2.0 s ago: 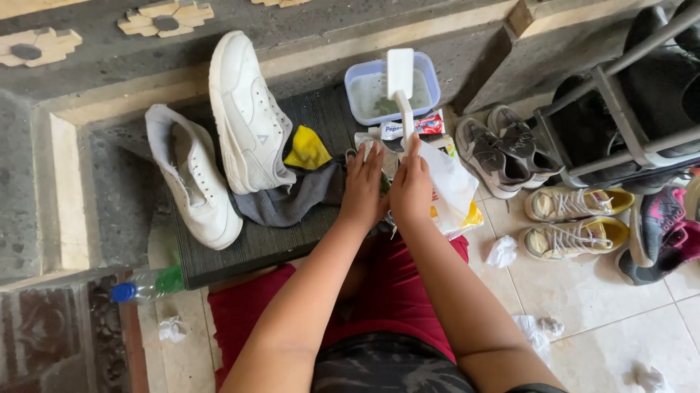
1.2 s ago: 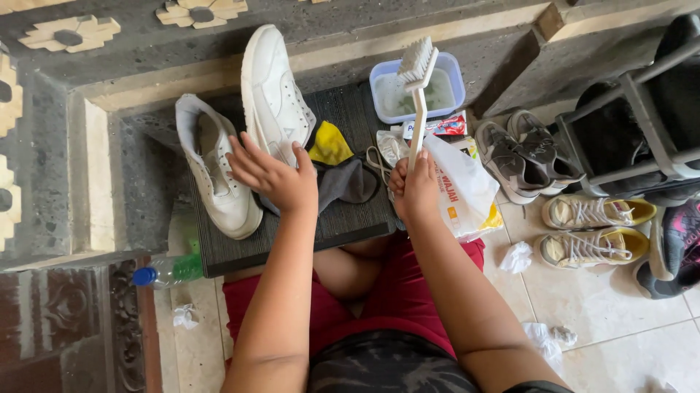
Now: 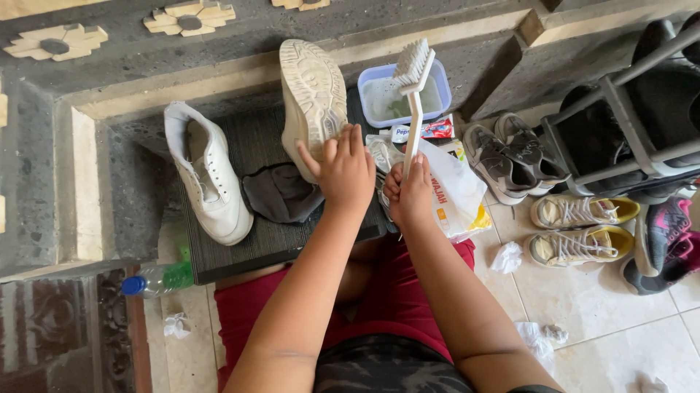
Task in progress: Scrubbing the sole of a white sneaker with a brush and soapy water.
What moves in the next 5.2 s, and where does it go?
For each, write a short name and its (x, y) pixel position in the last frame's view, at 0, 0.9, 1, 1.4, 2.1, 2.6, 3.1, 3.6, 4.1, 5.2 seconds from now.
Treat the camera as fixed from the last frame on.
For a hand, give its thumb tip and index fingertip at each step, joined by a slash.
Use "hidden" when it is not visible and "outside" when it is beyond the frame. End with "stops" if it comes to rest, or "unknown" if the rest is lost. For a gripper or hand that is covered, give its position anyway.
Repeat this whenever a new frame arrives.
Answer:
white sneaker: (314, 107) (290, 102) (278, 101) (289, 105) stops
white scrub brush: (416, 103) (329, 95) (310, 100) (291, 92) (277, 103) (273, 123) (295, 112) (291, 100) (275, 86) (259, 68)
left hand: (361, 147)/(356, 128) (299, 147)/(262, 123) (288, 146)/(253, 124) (280, 152)/(258, 133) (243, 140)/(261, 121) stops
right hand: (417, 156)/(408, 144) (358, 163)/(353, 151) (341, 167)/(339, 154) (326, 149)/(319, 116) (297, 154)/(289, 112) (297, 181)/(283, 135) (317, 161)/(312, 122) (310, 144)/(306, 105) (297, 121)/(292, 85) (284, 98)/(277, 63)

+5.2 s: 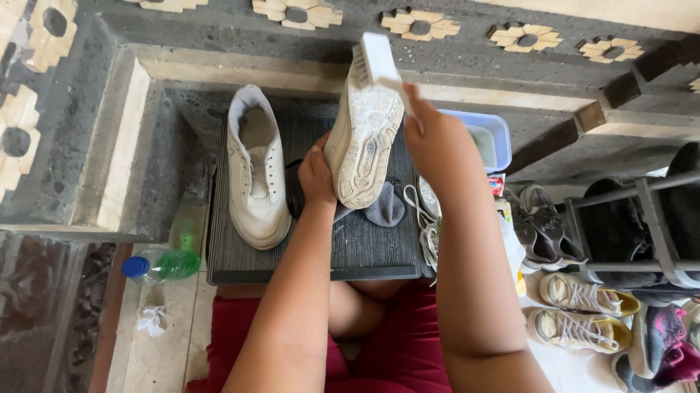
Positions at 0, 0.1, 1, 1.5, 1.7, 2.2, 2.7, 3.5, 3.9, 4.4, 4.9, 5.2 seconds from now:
white scrub brush: (394, 84) (395, 101) (415, 85) (425, 102) (415, 113) (398, 118) (387, 131) (396, 141) (397, 171) (403, 166) (384, 180) (393, 146)
left hand: (315, 149)/(332, 136) (315, 148)/(333, 135) (316, 149)/(333, 136) (318, 147)/(334, 134) (319, 145)/(334, 132) (369, 207)/(322, 163) (379, 192)/(339, 168) (390, 193)/(339, 161) (391, 196)/(342, 163) (389, 196)/(341, 162) stops
right hand: (413, 121)/(408, 85) (420, 140)/(415, 106) (442, 118)/(431, 93) (442, 139)/(442, 107) (424, 154)/(425, 120) (400, 168)/(407, 128) (391, 186)/(394, 143) (407, 196)/(407, 158) (401, 227)/(403, 191) (407, 219)/(405, 180) (394, 232)/(390, 196) (395, 199)/(396, 158)

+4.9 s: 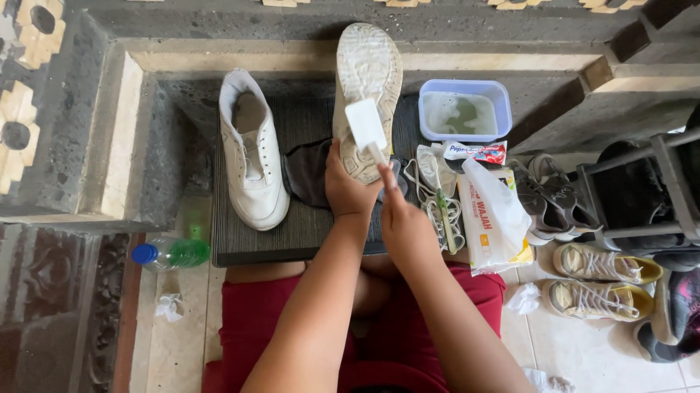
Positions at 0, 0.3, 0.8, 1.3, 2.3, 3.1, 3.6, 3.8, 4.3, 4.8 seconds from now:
white scrub brush: (374, 150) (380, 113) (392, 106) (378, 118) (373, 149) (395, 90) (417, 105) (418, 59) (394, 105) (401, 56)
right hand: (388, 201)/(382, 166) (386, 168)/(384, 125) (397, 163)/(401, 119) (380, 171)/(384, 126) (376, 213)/(367, 184) (396, 139)/(404, 94) (421, 146)/(430, 110) (427, 88)/(431, 53) (403, 151)/(410, 107) (413, 96)/(416, 56)

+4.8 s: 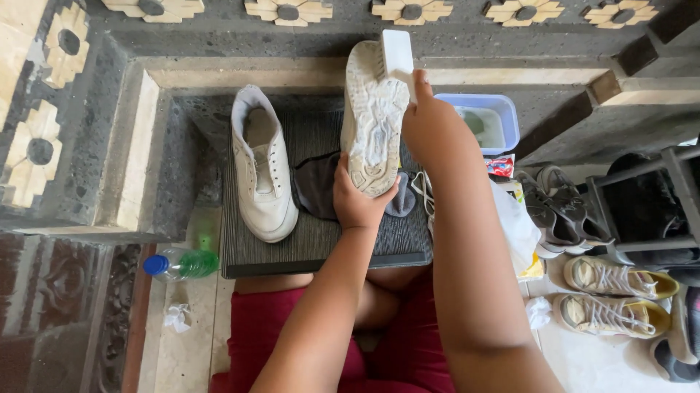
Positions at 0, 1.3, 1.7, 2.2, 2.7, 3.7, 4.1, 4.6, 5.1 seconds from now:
white scrub brush: (407, 77) (384, 91) (380, 63) (399, 74) (407, 100) (381, 170) (383, 154) (401, 172) (403, 205)
right hand: (419, 115)/(421, 76) (410, 113)/(415, 99) (400, 96)/(398, 57) (423, 106)/(421, 75) (428, 138)/(430, 106) (406, 222)/(397, 180) (398, 211)/(396, 165) (410, 226)/(411, 177) (409, 262)/(411, 216)

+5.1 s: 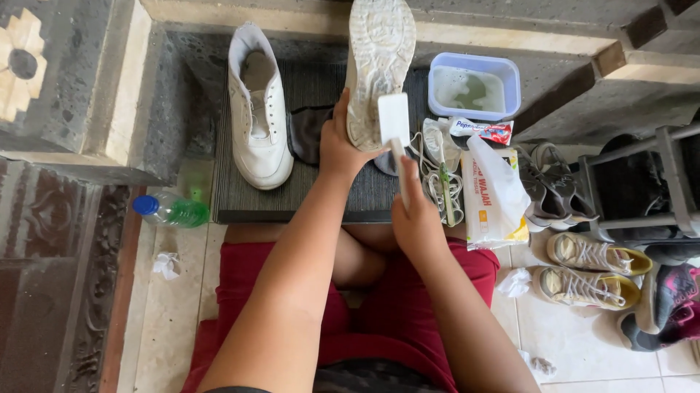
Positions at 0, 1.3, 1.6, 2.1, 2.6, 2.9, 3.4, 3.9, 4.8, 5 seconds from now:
white scrub brush: (397, 145) (394, 152) (377, 118) (406, 121) (400, 134) (377, 104) (393, 89) (405, 106) (377, 112) (384, 134)
right hand: (399, 201)/(404, 157) (399, 204)/(402, 164) (381, 175)/(380, 133) (407, 173)/(413, 130) (404, 184)/(409, 147) (377, 157)/(378, 119) (393, 138)/(399, 98) (406, 157)/(411, 120) (382, 163)/(384, 123) (391, 184)/(391, 144)

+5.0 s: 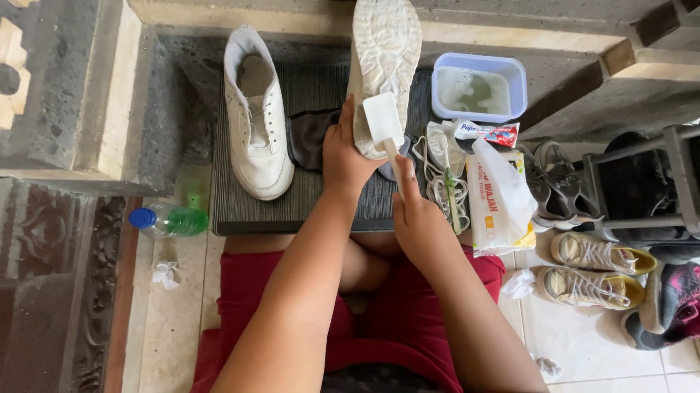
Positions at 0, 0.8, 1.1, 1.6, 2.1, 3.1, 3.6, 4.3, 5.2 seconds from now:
white scrub brush: (390, 145) (391, 131) (392, 130) (390, 124) (393, 108) (396, 83) (379, 136) (388, 135) (397, 106)
right hand: (399, 197)/(398, 156) (397, 184)/(407, 141) (398, 183)/(408, 140) (395, 178)/(406, 135) (398, 160)/(411, 120) (404, 135)/(416, 90) (385, 191)/(395, 149) (392, 189)/(401, 147) (399, 158)/(414, 119)

